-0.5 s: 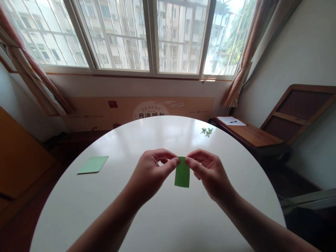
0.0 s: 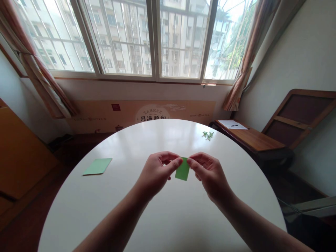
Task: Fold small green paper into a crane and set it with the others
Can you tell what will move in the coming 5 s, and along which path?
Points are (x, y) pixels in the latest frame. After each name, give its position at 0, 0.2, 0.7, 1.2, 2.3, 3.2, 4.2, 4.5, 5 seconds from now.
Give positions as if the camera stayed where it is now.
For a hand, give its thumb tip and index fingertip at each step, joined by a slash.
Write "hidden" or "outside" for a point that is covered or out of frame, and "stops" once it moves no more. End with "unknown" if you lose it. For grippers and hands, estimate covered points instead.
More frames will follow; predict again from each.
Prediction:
small folded green paper: (183, 169) (182, 170) (180, 178) (184, 173) (179, 167) (179, 170) (180, 172) (182, 176) (178, 173)
left hand: (183, 162)/(182, 163) (182, 161)/(182, 164) (183, 167)/(182, 171) (179, 172)/(181, 176) (180, 162)/(177, 171) unknown
right hand: (187, 160)/(187, 165) (186, 159)/(186, 163) (183, 165)/(182, 168) (187, 160)/(186, 164) (181, 162)/(183, 163) (175, 162)/(176, 165) (179, 168)/(178, 168) (180, 169)/(180, 171) (182, 171)/(183, 173)

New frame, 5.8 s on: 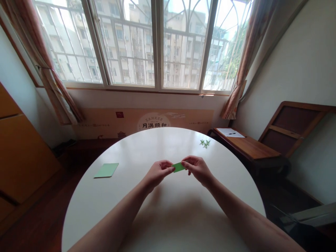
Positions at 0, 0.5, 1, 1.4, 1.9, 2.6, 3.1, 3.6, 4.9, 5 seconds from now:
small folded green paper: (178, 167) (177, 177) (184, 161) (178, 166) (178, 167) (179, 164) (180, 162) (181, 160) (176, 162) (175, 162)
left hand: (176, 168)/(175, 170) (175, 176)/(175, 177) (166, 166)/(164, 168) (166, 163)/(165, 161) (165, 165)/(165, 163) (163, 162)/(163, 160) (160, 158)/(159, 156) (162, 158)/(160, 157) (176, 159)/(174, 162) (175, 158)/(173, 161)
right hand: (180, 163)/(180, 165) (177, 173)/(177, 175) (187, 157)/(186, 159) (181, 161)/(181, 164) (180, 161)/(180, 163) (181, 159)/(181, 158) unknown

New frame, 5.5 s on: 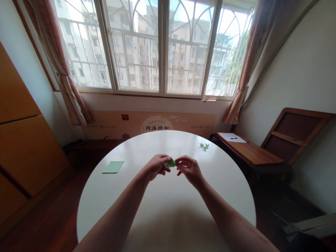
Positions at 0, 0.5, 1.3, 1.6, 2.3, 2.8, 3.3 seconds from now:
small folded green paper: (170, 163) (169, 164) (170, 164) (172, 164) (170, 169) (172, 178) (173, 183)
left hand: (175, 159)/(172, 162) (175, 161)/(171, 165) (176, 159)/(172, 164) (177, 160)/(174, 164) (173, 166)/(171, 168) (172, 176)/(172, 170) (173, 178)/(174, 173)
right hand: (175, 164)/(176, 163) (174, 167)/(174, 165) (176, 165)/(176, 162) (176, 165)/(177, 162) (175, 161)/(175, 162) (175, 174)/(171, 171) (176, 187)/(175, 188)

